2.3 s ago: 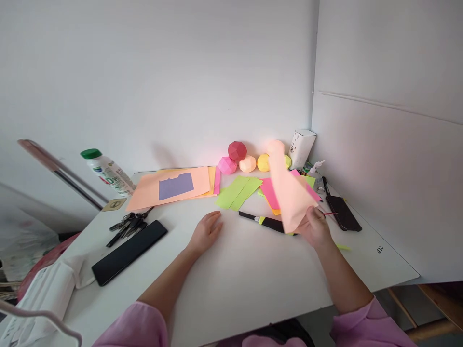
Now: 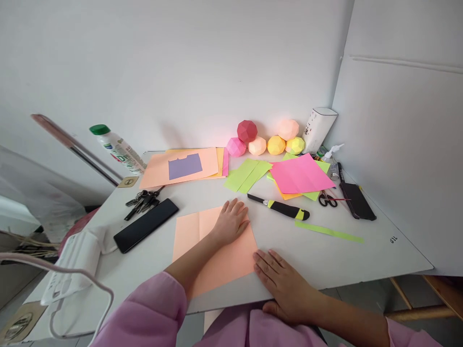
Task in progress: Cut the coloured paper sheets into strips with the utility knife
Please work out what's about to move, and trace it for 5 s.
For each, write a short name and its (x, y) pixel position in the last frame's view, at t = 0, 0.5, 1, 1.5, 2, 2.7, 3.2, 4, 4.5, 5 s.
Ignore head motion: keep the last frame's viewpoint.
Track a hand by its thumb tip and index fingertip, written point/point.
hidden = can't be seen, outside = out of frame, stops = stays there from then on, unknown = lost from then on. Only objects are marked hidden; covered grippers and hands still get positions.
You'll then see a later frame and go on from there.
large peach paper sheet: (211, 249) (213, 239) (212, 237) (211, 239) (210, 240) (210, 237) stops
black and green utility knife: (279, 207) (279, 207) (278, 210) (299, 270) (294, 268) (285, 275) (285, 272) (277, 257) (272, 246) (271, 237)
left hand: (247, 220)/(249, 210) (238, 210)/(243, 206) (248, 217)/(247, 211) unknown
right hand: (262, 312)/(252, 268) (268, 251)/(259, 246) (291, 219)/(283, 209) (325, 287)/(309, 268) (319, 283)/(303, 267) (308, 298)/(294, 280) (305, 295)/(294, 279) (295, 275)/(283, 261) (289, 262)/(278, 249) (286, 250)/(275, 239)

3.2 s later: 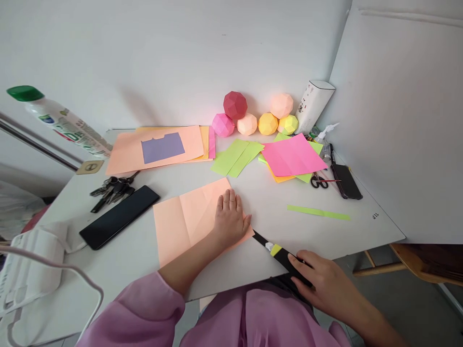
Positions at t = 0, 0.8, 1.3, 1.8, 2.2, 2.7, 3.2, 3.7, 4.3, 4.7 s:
black and green utility knife: (279, 254) (272, 240) (266, 229) (265, 220) (262, 215) (260, 209) (253, 201) (247, 193) (246, 192) (250, 196)
right hand: (298, 272)/(287, 258) (289, 255)/(277, 243) (283, 243)/(272, 232) (280, 232)/(269, 222) (276, 225)/(266, 216) (271, 218)/(262, 209) (263, 209)/(257, 201) (258, 204)/(252, 196) stops

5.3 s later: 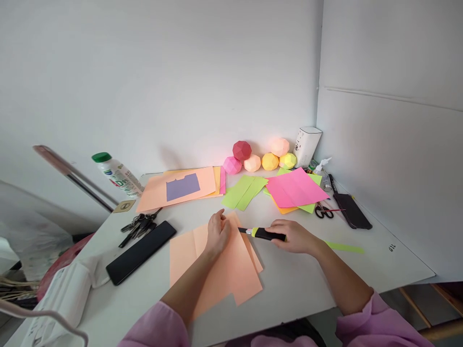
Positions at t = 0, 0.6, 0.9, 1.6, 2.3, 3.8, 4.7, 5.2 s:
black and green utility knife: (262, 233) (284, 226) (288, 226) stops
wide peach paper strip: (244, 264) (251, 256) (250, 257) (242, 199) (246, 193) stops
left hand: (225, 220)/(224, 210) (226, 221)/(229, 212) (227, 221)/(230, 214) (213, 214)/(208, 205) (228, 227)/(230, 219) (228, 227)/(238, 224) (239, 230)/(238, 224) (245, 235)/(238, 224)
right hand: (275, 239)/(263, 232) (301, 232)/(288, 224) (265, 239)/(261, 236) (245, 195)/(243, 195) (252, 237)/(257, 238) (235, 229)/(232, 226) (259, 301)/(261, 294) (270, 292)/(267, 293)

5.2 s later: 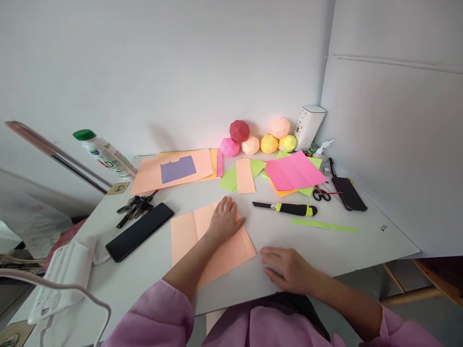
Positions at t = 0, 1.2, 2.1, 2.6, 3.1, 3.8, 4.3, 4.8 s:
black and green utility knife: (286, 208) (279, 259) (280, 262) (275, 255) (272, 249) (270, 245) (270, 245) (265, 240)
left hand: (244, 216)/(237, 206) (246, 222)/(236, 205) (251, 229)/(238, 209) (251, 229)/(239, 209) unknown
right hand: (267, 267)/(264, 268) (303, 272)/(291, 258) (304, 278)/(291, 264) (296, 271)/(284, 258) (293, 265)/(282, 253) (290, 260)/(280, 248) (290, 260)/(280, 248) (283, 253)/(274, 242)

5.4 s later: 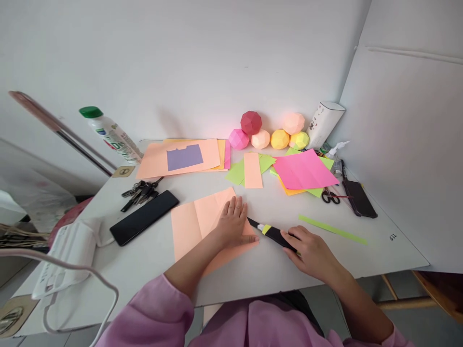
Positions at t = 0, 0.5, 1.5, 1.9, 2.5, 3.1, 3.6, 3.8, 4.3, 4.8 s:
black and green utility knife: (271, 232) (270, 230) (263, 218) (262, 212) (257, 207) (251, 200) (258, 201) (275, 205) (288, 207) (288, 207)
thin peach paper strip: hidden hidden hidden hidden hidden hidden hidden hidden (256, 215) (268, 221)
left hand: (258, 237)/(245, 204) (251, 223)/(240, 200) (251, 224)/(237, 196) (251, 223)/(236, 196) unknown
right hand: (287, 245)/(280, 234) (286, 243)/(278, 233) (276, 227)/(270, 218) (274, 223)/(269, 213) (266, 216)/(263, 207) (261, 211)/(259, 203) (268, 211)/(265, 202) (289, 213)/(282, 205) (259, 234)/(256, 209) (271, 218)/(269, 223)

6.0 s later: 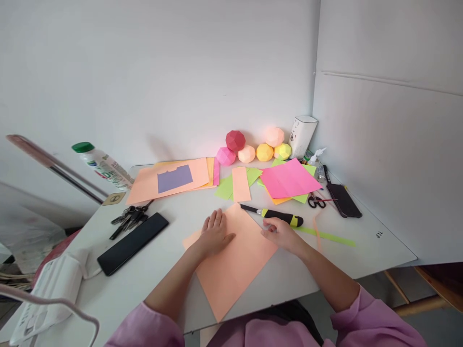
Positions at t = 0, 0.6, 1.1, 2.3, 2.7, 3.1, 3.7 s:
large peach paper sheet: (230, 255) (230, 259) (223, 256) (216, 246) stops
black and green utility knife: (273, 215) (273, 215) (273, 215) (273, 215) (269, 213) (268, 223) (278, 241)
left hand: (233, 232)/(224, 216) (233, 234)/(223, 215) (226, 230)/(222, 210) (230, 221)/(227, 209) (224, 216)/(223, 207) stops
right hand: (261, 232)/(262, 226) (254, 238)/(247, 232) (252, 286)/(234, 251) (250, 266)/(251, 274) (275, 225)/(269, 215) (288, 230)/(273, 218) (300, 240)/(280, 234)

